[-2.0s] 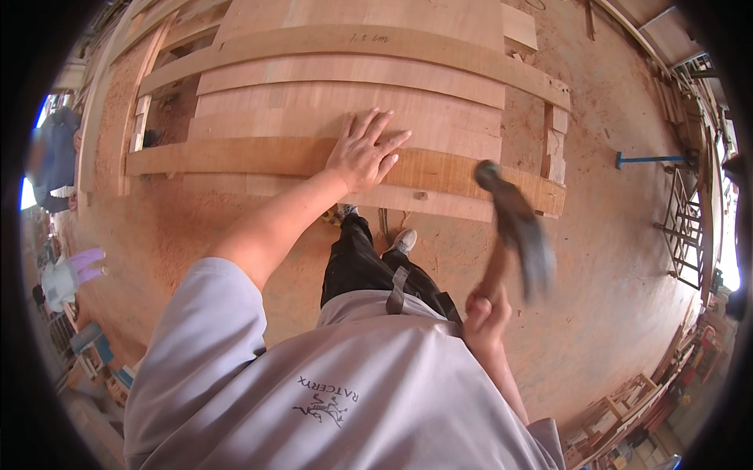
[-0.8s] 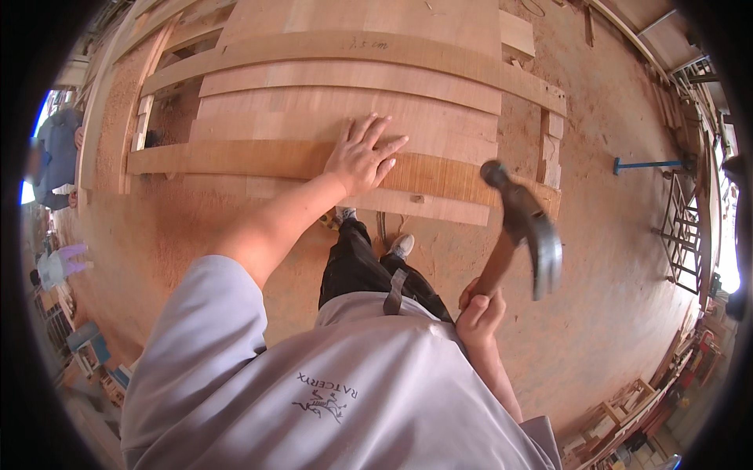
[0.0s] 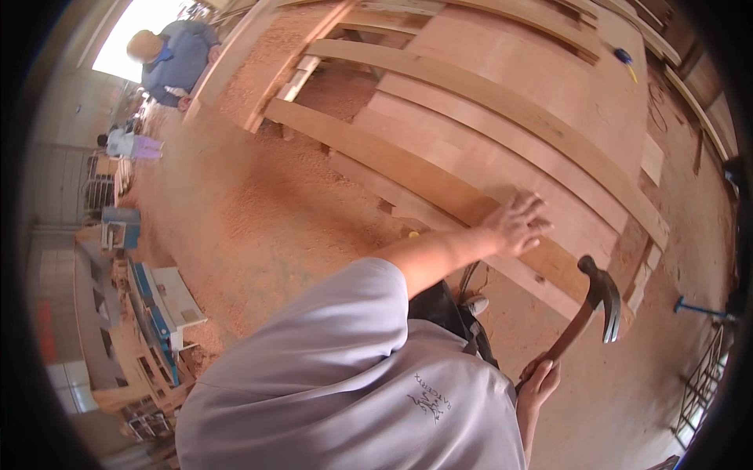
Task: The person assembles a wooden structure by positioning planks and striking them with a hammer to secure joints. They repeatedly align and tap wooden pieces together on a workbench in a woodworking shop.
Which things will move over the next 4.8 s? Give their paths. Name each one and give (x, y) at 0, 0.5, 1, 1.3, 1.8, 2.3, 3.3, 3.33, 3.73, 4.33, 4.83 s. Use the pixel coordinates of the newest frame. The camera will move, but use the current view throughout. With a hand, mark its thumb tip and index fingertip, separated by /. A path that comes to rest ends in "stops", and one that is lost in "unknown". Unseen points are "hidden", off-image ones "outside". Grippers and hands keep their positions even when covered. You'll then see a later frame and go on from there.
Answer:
claw hammer with wooden handle: (578, 323) (504, 277) (478, 258) (474, 257) (474, 258) (476, 244) (398, 162) (397, 153) (395, 160) (428, 167) (496, 205)
left hand: (538, 241)/(550, 220) (341, 170)/(335, 172) (334, 141)/(333, 145) (334, 143)/(334, 146) (334, 144)/(335, 147) (338, 143)/(339, 146) (350, 141)/(350, 147) (349, 141)/(350, 147) (347, 140)/(348, 145) (358, 142)/(356, 147) (363, 138)/(364, 143)
right hand: (550, 359)/(537, 363) (483, 315)/(488, 324) (459, 291)/(470, 300) (455, 288)/(467, 293) (455, 288)/(467, 290) (458, 281)/(470, 290) (405, 197)/(417, 201) (403, 193)/(416, 199) (403, 190)/(414, 203) (434, 207)/(443, 220) (491, 257)/(495, 258)

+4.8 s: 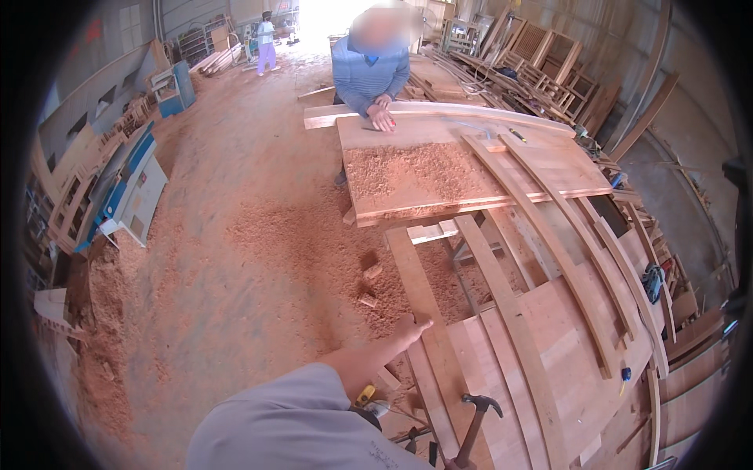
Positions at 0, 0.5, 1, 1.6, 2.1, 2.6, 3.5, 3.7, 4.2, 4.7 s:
claw hammer with wooden handle: (473, 432) (478, 427) (480, 431) (476, 442) (480, 430) (481, 420) (488, 413) (480, 431) outside outside
left hand: (430, 321)/(424, 321) (370, 354)/(364, 359) (331, 387)/(330, 391) (375, 375)/(374, 372) (409, 324)/(403, 320) (423, 327)/(417, 320) (417, 321)/(404, 320) (413, 316)/(400, 316) outside/(461, 463) outside
right hand: (444, 462)/(443, 463) (472, 463)/(485, 459) (473, 458)/(478, 457) outside (465, 468)/(480, 461) (463, 463)/(478, 459) (453, 455)/(467, 454) outside outside outside

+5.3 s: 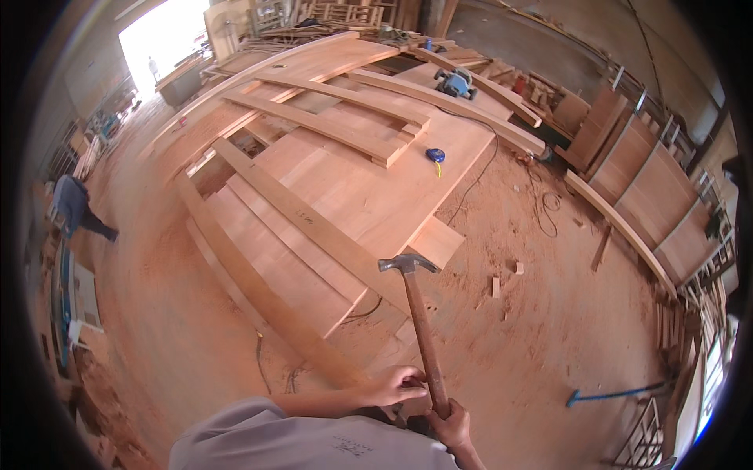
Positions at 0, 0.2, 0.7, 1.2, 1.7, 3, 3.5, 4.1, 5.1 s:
claw hammer with wooden handle: (421, 327) (458, 303) (462, 238) (390, 195) (384, 190) stops
blue electric plunge router: (455, 83) (455, 83) (455, 83) (455, 83) (455, 83) (455, 83) (457, 86) (460, 84) (587, 147)
long curved wooden beam: (453, 106) (453, 106) (453, 106) (453, 106) (453, 106) (432, 134) (434, 117) (442, 120) (442, 120)
left hand: (423, 390)/(423, 381) (421, 363)/(418, 360) (464, 352)/(460, 350) (461, 295)/(457, 295) (463, 239)/(459, 242) (500, 180)/(489, 181) (499, 147)/(492, 147) (519, 157)/(515, 157) (564, 215)/(549, 210)
right hand: (427, 410)/(437, 412) (472, 378)/(478, 378) (488, 291)/(494, 294) (414, 232)/(419, 234) (486, 170)/(485, 162) (491, 165)/(492, 159) (469, 102)/(472, 106) (468, 89)/(470, 90) (585, 150)/(580, 141)

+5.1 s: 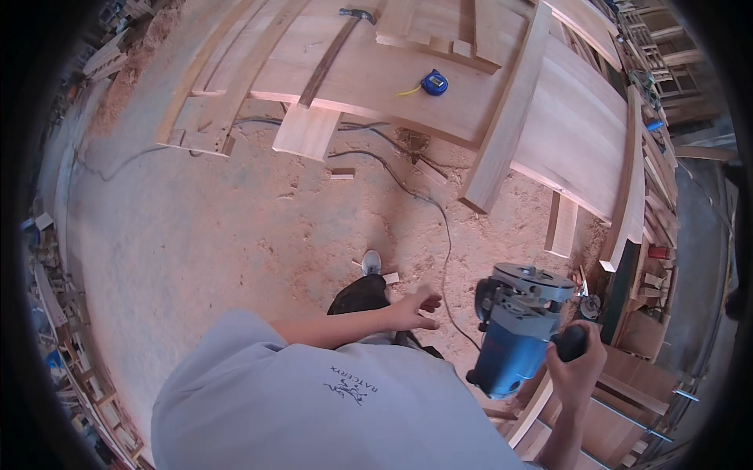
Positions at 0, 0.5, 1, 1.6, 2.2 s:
blue electric plunge router: (519, 329) (376, 408) (171, 258) (140, 154) (191, 55)
left hand: (436, 324)/(444, 298) (365, 325)/(380, 306) (141, 302)/(105, 232) (110, 150)/(119, 113) (186, 55)/(187, 59)
right hand: (556, 344)/(573, 328) (456, 407)/(481, 384) (210, 173)/(220, 149) (205, 107)/(206, 116) (257, 51)/(254, 55)

